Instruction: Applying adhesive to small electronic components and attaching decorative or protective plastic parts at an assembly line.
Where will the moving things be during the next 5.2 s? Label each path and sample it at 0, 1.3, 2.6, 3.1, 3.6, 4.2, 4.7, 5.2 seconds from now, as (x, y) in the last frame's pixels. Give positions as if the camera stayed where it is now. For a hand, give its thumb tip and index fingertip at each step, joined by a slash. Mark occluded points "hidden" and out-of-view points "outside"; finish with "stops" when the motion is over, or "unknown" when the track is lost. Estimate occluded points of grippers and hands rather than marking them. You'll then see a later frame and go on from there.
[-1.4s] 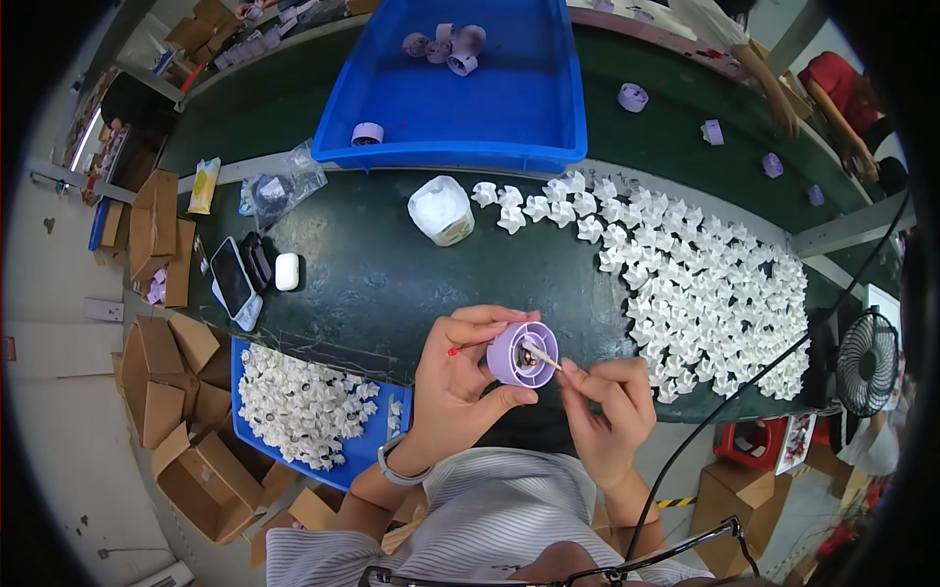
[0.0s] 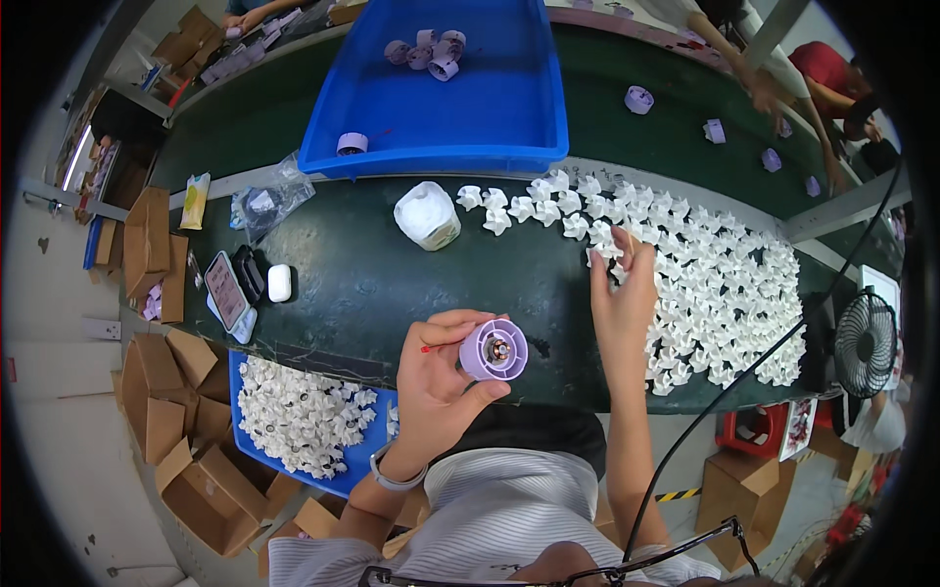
glue swab stick: (629, 242) hidden hidden hidden (472, 246) (473, 264) (474, 281) (499, 328)
purple motor housing: (495, 351) (516, 357) (638, 132) (602, 108) (564, 86) stops
purple motor housing: (352, 144) (352, 144) (352, 144) (352, 144) (341, 182) (328, 232) (412, 313) (470, 330)
white plastic impeller: (604, 252) (559, 340) hidden hidden hidden hidden hidden hidden
left hand: (512, 391)/(474, 331) (538, 393)/(502, 331) (619, 165)/(611, 124) (571, 87)/(565, 73) (381, 138)/(361, 143) (297, 227)/(317, 204) (437, 344)/(380, 288) (490, 372)/(444, 303)
right hand: (603, 252)/(619, 238) (572, 347)/(608, 345) (635, 310)/(655, 329) (642, 339)/(620, 361) (502, 260)/(502, 262) (444, 234)/(446, 229) (503, 295)/(499, 279) (522, 345)/(527, 328)

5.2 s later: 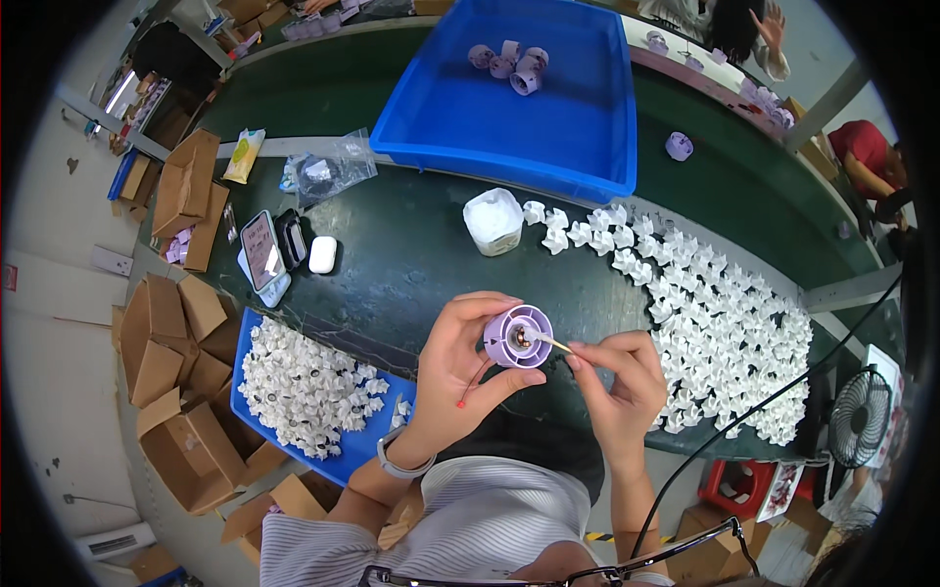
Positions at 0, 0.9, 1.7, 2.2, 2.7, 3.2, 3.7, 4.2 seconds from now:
glue swab stick: (549, 340) (563, 212) (639, 291) (648, 330) (637, 361) (700, 330) (640, 369) (631, 364)
purple motor housing: (519, 338) (488, 337) (525, 340) (547, 354) (554, 365) (643, 290) (676, 206) (695, 140)
white plastic impeller: (555, 241) (554, 245) (576, 319) (573, 347) (575, 364) hidden hidden hidden
left hand: (536, 380)/(510, 306) (508, 367)/(480, 309) (541, 376)/(524, 306) (557, 390)/(546, 322) (563, 400)/(556, 335) (631, 331)/(643, 264) (653, 143)/(636, 113) (535, 56)/(512, 56)
right hand: (567, 360)/(578, 344) (542, 253)/(569, 240) (588, 326)/(617, 328) (579, 363)/(623, 357) (575, 383)/(629, 374) (645, 334)/(674, 343) (596, 384)/(619, 397) (595, 382)/(616, 391)

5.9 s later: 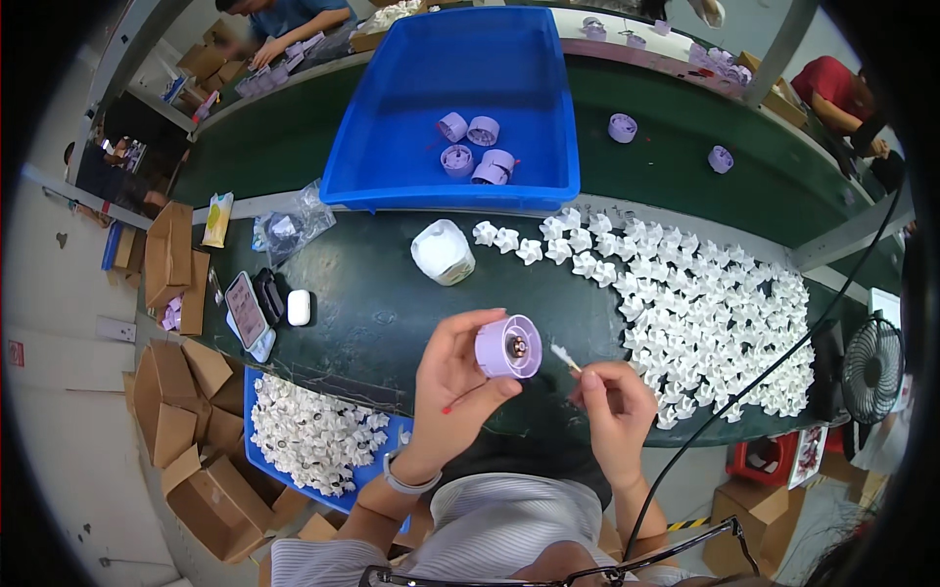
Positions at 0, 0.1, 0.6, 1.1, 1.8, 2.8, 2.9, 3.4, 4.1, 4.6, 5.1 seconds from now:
glue swab stick: (567, 360) (554, 366) (546, 371) (571, 347) (571, 265) (596, 347) (603, 345) hidden hidden (594, 328) (573, 352)
purple motor housing: (508, 348) (510, 353) (511, 365) (495, 372) (450, 362) (498, 384) (504, 381) (637, 146) (621, 128) stops
purple motor housing: (483, 131) (483, 131) (483, 131) (483, 131) (483, 131) (483, 131) (483, 131) (483, 131) (488, 137) (479, 87) (503, 339)
white plastic impeller: (529, 251) (529, 251) (529, 251) (529, 251) (517, 293) (526, 382) (531, 380) hidden hidden hidden hidden
left hand: (521, 378)/(495, 308) (529, 391)/(500, 318) (531, 409)/(505, 336) (520, 413)/(494, 343) (491, 396)/(457, 337) (529, 427)/(497, 364) (530, 421)/(505, 358) (609, 152)/(620, 133) (518, 133)/(497, 116) (488, 105)/(487, 76) (515, 365)/(482, 276)
right hand: (584, 374)/(579, 373) (574, 380)/(575, 371) (567, 389)/(574, 375) (581, 346)/(576, 355) (524, 293)/(558, 295) (528, 404)/(584, 375) (537, 397)/(589, 374) (599, 365)/(617, 381) (628, 364)/(611, 387) (607, 349)/(582, 356) (589, 369)/(586, 371)

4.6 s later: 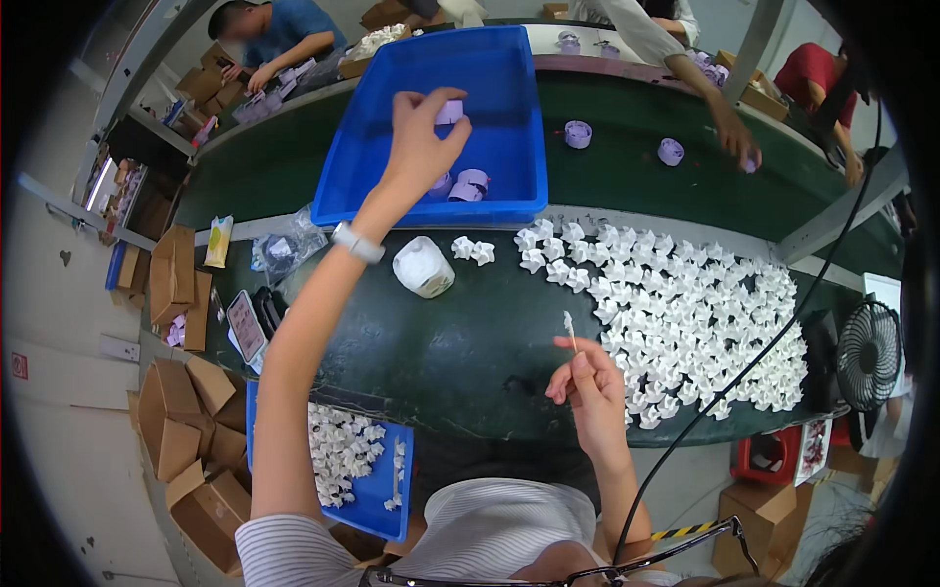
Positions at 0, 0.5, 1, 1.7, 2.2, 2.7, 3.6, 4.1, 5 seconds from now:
glue swab stick: (570, 332) (549, 355) (515, 371) (561, 313) (587, 278) hidden hidden (583, 362) (558, 346)
purple motor housing: (448, 112) (466, 338) (473, 364) (460, 365) (443, 370) (463, 375) (532, 194) (542, 178) (559, 149)
purple motor housing: (473, 179) (473, 179) (473, 179) (473, 179) (473, 179) (473, 179) (473, 179) (473, 179) (483, 145)
white plastic impeller: (558, 271) (558, 271) (558, 271) (558, 271) (534, 302) (514, 369) hidden hidden hidden
left hand: (464, 126)/(462, 99) (490, 367)/(455, 285) (499, 396)/(462, 312) (491, 397)/(450, 338) (472, 405)/(447, 343) (495, 414)/(474, 358) (555, 216)/(554, 171) (562, 128)/(569, 119) (494, 161)/(479, 131)
right hand: (583, 351)/(559, 360) (564, 370)/(562, 372) (534, 393)/(539, 380) (562, 301)/(564, 302) (542, 312)/(563, 311) (521, 385)/(570, 367) (554, 360)/(583, 368) (547, 385)/(565, 397) (571, 363)/(548, 364)

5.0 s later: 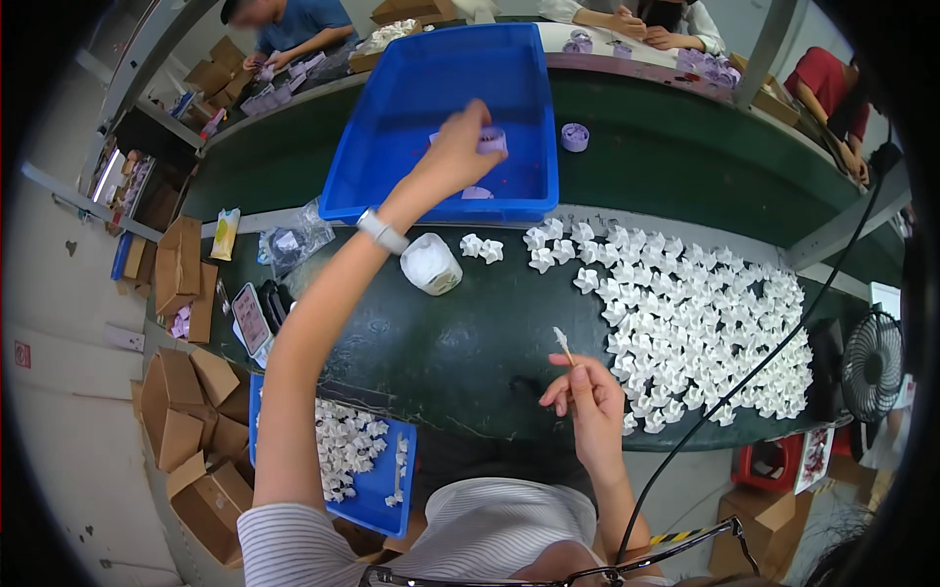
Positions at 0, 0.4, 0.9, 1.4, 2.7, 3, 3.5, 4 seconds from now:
glue swab stick: (564, 346) (576, 356) (517, 364) (523, 366) (587, 319) (598, 324) (598, 354) (608, 360)
purple motor housing: (492, 142) (454, 290) (498, 363) (490, 370) (467, 369) (474, 375) (483, 392) (514, 390)
white plastic impeller: (542, 260) (542, 260) (542, 260) (542, 260) (523, 350) (518, 366) (522, 392) (543, 392)
left hand: (503, 158)/(488, 127) (484, 306)/(455, 249) (515, 387)/(495, 332) (508, 398)/(491, 342) (495, 402)/(466, 347) (504, 408)/(477, 352) (512, 426)/(495, 370) (534, 429)/(513, 376)
right hand: (577, 365)/(553, 365) (589, 372)/(584, 370) (537, 388)/(545, 374) (549, 385)/(553, 380) (530, 360)/(575, 350) (522, 381)/(571, 368) (526, 405)/(582, 387) (547, 401)/(603, 388)

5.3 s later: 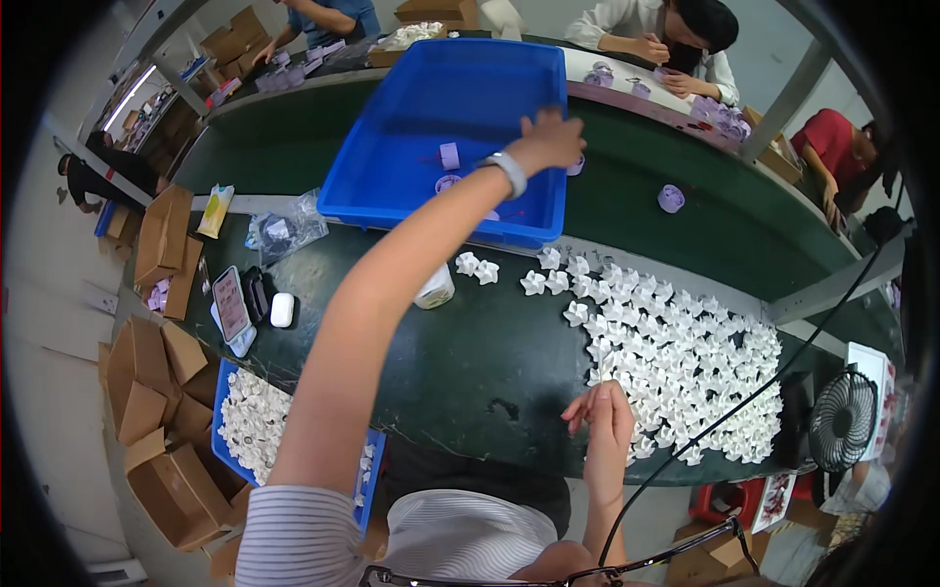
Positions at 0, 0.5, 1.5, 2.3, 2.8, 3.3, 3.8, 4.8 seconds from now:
glue swab stick: hidden (463, 307) (441, 293) (462, 379) (510, 247) (489, 244) (552, 285) (559, 336)
purple motor housing: (446, 183) (443, 197) (317, 329) (415, 375) (413, 378) (404, 377) (416, 367) (471, 389)
white plastic impeller: (467, 263) (467, 263) (467, 263) (467, 263) (467, 263) (482, 276) (484, 330) (490, 383)
left hand: (575, 146)/(568, 130) (473, 191)/(457, 182) (343, 334)/(328, 294) (457, 408)/(426, 348) (452, 409)/(423, 352) (444, 403)/(414, 349) (455, 391)/(428, 333) (482, 415)/(478, 356)
right hand: (604, 387)/(583, 401) (486, 323)/(492, 319) (468, 301)/(471, 296) (489, 400)/(490, 386) (501, 275)/(510, 280) (479, 282)/(500, 269) (501, 333)/(540, 327) (497, 396)/(543, 382)

